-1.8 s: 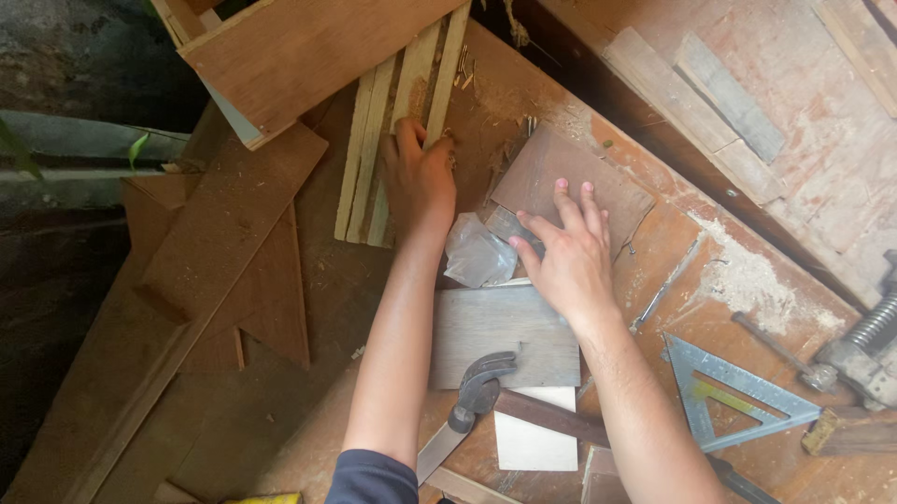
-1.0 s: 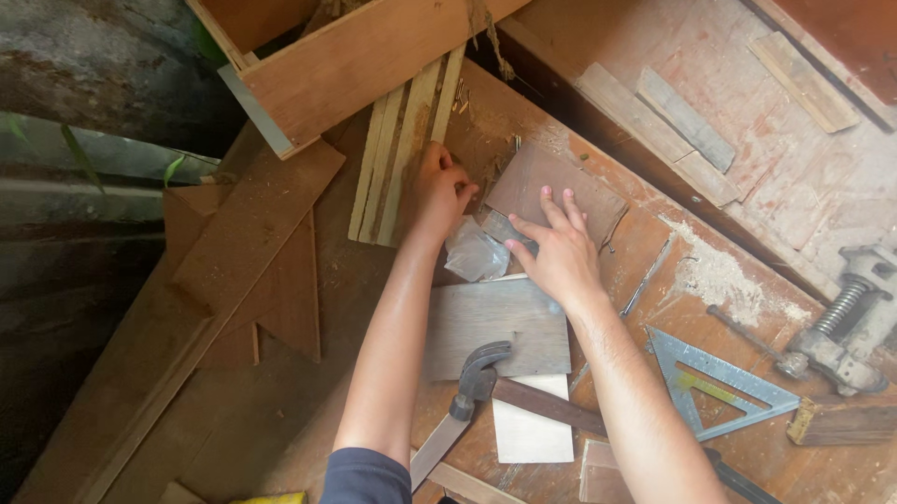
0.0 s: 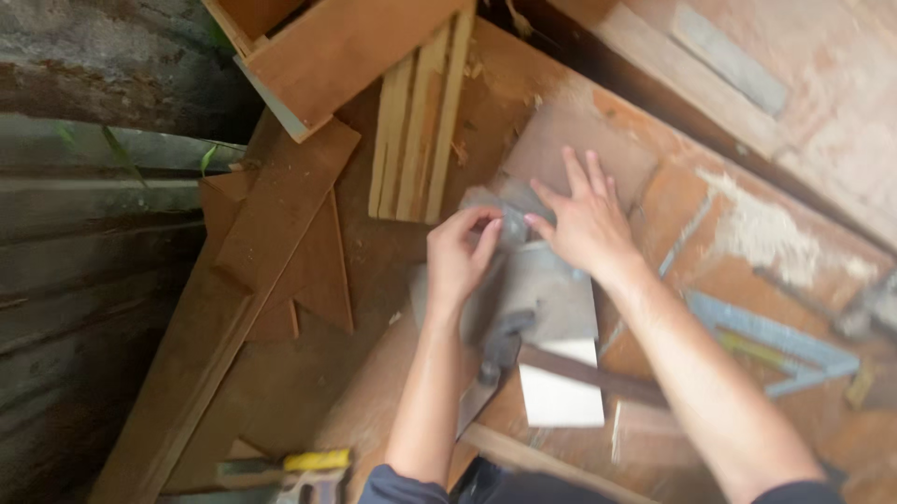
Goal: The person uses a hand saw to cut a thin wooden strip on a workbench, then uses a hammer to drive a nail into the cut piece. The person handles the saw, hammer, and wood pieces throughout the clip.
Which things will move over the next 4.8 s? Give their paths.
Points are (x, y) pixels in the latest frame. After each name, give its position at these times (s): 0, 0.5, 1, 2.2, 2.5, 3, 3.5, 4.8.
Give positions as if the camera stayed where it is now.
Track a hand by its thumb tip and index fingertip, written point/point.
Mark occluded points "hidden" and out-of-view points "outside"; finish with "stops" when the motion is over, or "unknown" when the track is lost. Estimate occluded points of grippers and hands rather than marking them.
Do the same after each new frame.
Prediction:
claw hammer with dark wooden handle: (577, 371) (569, 406) (594, 472) (564, 463) (557, 470) (534, 483) (534, 485) (561, 460)
short thin wooden strip: (474, 402) (474, 402) (473, 420) (483, 430) (487, 422) (477, 418) (480, 420) (493, 418)
small metal nail: hidden hidden hidden hidden hidden (439, 479) (461, 445) (451, 483)
left hand: (492, 226)/(489, 217) (441, 459)/(446, 460) outside outside/(422, 487) outside/(424, 486) (440, 483)/(438, 472) (462, 451)/(459, 440) (454, 490)/(451, 481)
right hand: (524, 226)/(531, 186) (574, 423)/(586, 392) (600, 499)/(600, 469) (565, 490)/(575, 465) (561, 484)/(558, 453) (545, 500)/(536, 471) (541, 501)/(536, 471) (550, 480)/(553, 443)

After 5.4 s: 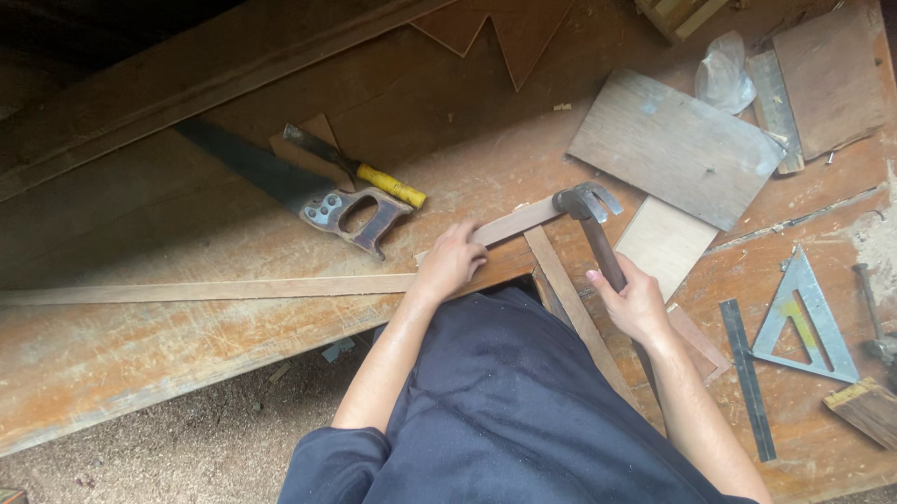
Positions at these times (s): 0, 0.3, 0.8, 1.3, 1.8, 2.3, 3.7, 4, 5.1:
claw hammer with dark wooden handle: (608, 263) (612, 263) (613, 256) (615, 259) (613, 256) (617, 259) (614, 268) (609, 279) (594, 283)
short thin wooden strip: (499, 230) (496, 233) (498, 234) (499, 236) (504, 234) (499, 238) (499, 249) stops
small metal nail: hidden hidden hidden (461, 247) (467, 250) hidden (521, 238) hidden hidden
left hand: (483, 264)/(484, 258) (468, 270)/(469, 263) (472, 263)/(473, 260) (460, 252)/(460, 248) (469, 258)/(469, 252) (491, 266)/(491, 260) (522, 249)/(521, 240) (508, 252)/(506, 246) (497, 254)/(494, 251)
right hand: (589, 277)/(601, 259) (592, 276)/(605, 255) (596, 262)/(613, 235) (597, 267)/(614, 241) (597, 265)/(612, 242) (598, 265)/(613, 242) (595, 271)/(597, 254) (592, 287)/(590, 270) (583, 297)/(579, 279)

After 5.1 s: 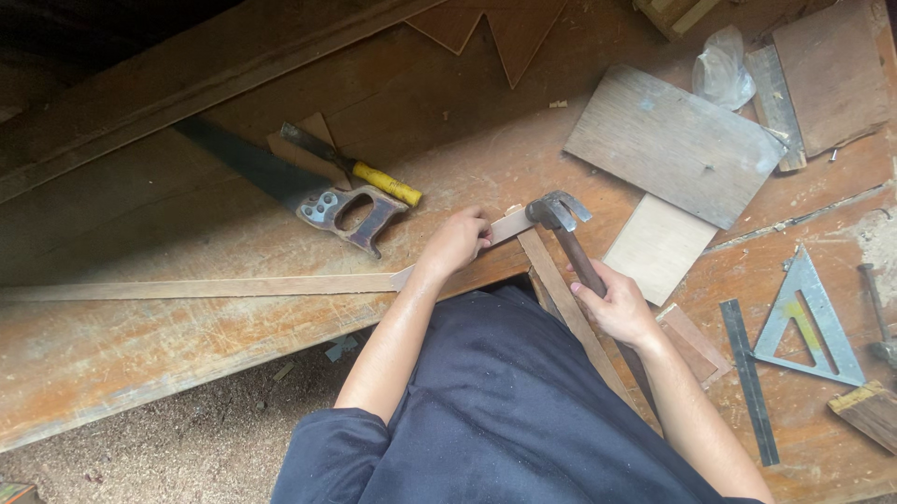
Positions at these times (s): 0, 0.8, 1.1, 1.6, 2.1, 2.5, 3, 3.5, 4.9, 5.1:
short thin wooden strip: (491, 235) (465, 252) (465, 253) (467, 249) (468, 248) (468, 248) (467, 250) (463, 251) stops
left hand: (490, 243)/(486, 240) (511, 219)/(510, 212) (515, 224)/(516, 215) (508, 219)/(507, 214) (506, 223)/(507, 217) (504, 223)/(504, 217) (505, 222)/(504, 218) (508, 220)/(506, 217) (516, 224)/(515, 218) (517, 223)/(517, 217)

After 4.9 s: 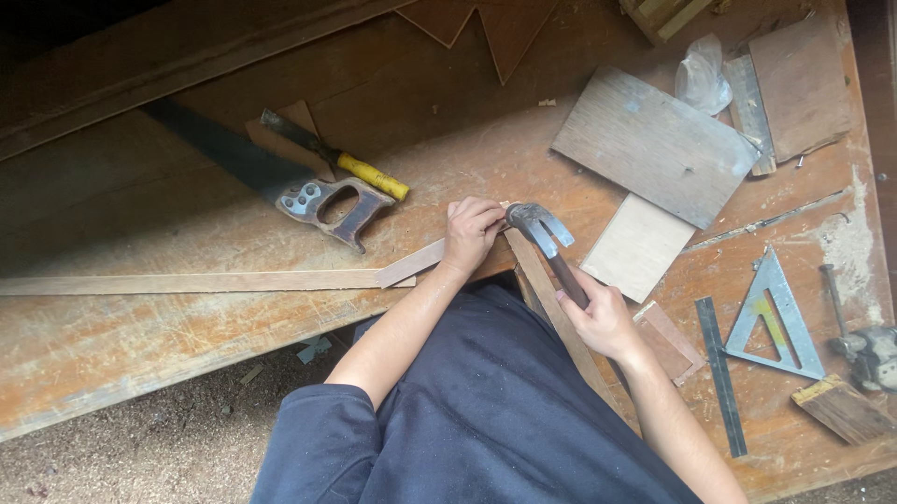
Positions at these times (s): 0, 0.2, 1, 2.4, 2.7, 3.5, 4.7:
left hand: (503, 222)/(502, 216) (504, 221)/(504, 215) (505, 219)/(504, 216) (503, 234)/(499, 218) (504, 232)/(496, 212) (506, 232)/(494, 213) (500, 247)/(490, 208)
right hand: (559, 295)/(556, 270) (560, 295)/(558, 270) (556, 293)/(555, 266) (563, 289)/(571, 262) (567, 295)/(575, 270) (558, 290)/(564, 271) (553, 292)/(559, 279)

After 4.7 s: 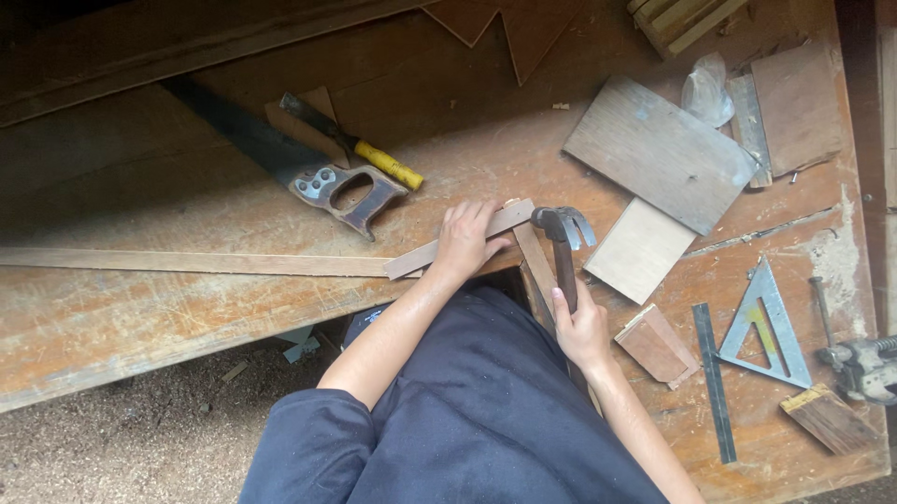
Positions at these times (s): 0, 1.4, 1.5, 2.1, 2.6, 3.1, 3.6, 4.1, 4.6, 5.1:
claw hammer with dark wooden handle: (565, 273) (548, 287) (553, 287) (547, 267) (613, 332) (531, 273) (623, 355) (541, 270) (610, 316) (540, 261)
left hand: (506, 244)/(499, 204) (488, 241)/(487, 215) stops
right hand: (556, 290)/(562, 279) (539, 296)/(549, 277) (543, 301)/(552, 280) (537, 283)/(543, 279) (577, 346)/(574, 320) (523, 288)/(527, 282) (582, 366)/(579, 330) (536, 283)/(533, 286) (570, 323)/(569, 299) (532, 271)/(537, 260)

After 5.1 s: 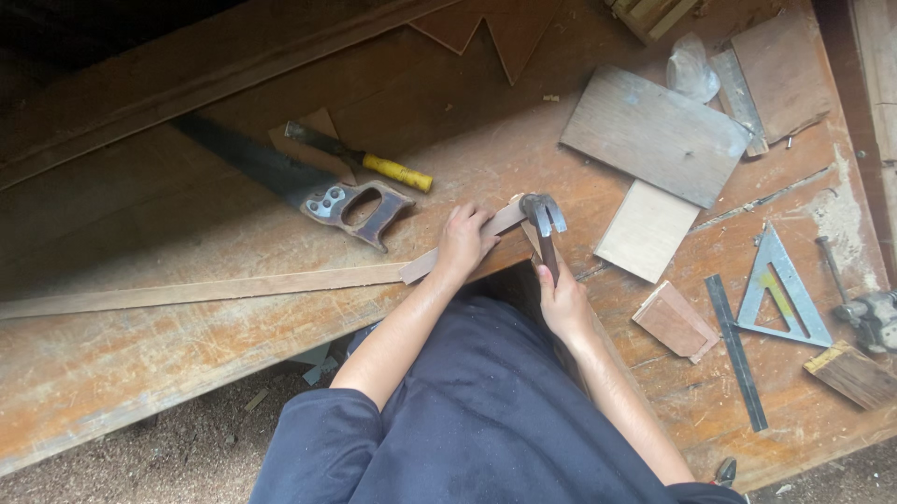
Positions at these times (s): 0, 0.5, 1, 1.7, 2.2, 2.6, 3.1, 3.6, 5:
claw hammer with dark wooden handle: (548, 256) (564, 258) (583, 259) (580, 263) (586, 271) (594, 270) (612, 253) (542, 256) (539, 258)
short thin wooden strip: (467, 239) (465, 239) (467, 242) (465, 241) (465, 243) (466, 242) (473, 245) (457, 251) (491, 235)
left hand: (494, 241)/(491, 216) (486, 238)/(487, 214) (512, 239)/(497, 208) (507, 228)/(500, 208) (506, 228)/(497, 208) (504, 229)/(498, 208) (522, 224)/(514, 188) (568, 210)/(588, 185) (533, 204)/(544, 198)
right hand: (542, 267)/(545, 256) (563, 266)/(562, 281) (574, 267)/(574, 276) (567, 266)/(570, 275) (575, 272)/(588, 232) (586, 261)/(577, 233) (627, 204)/(590, 211) (538, 317)/(542, 256) (525, 362)/(540, 352)

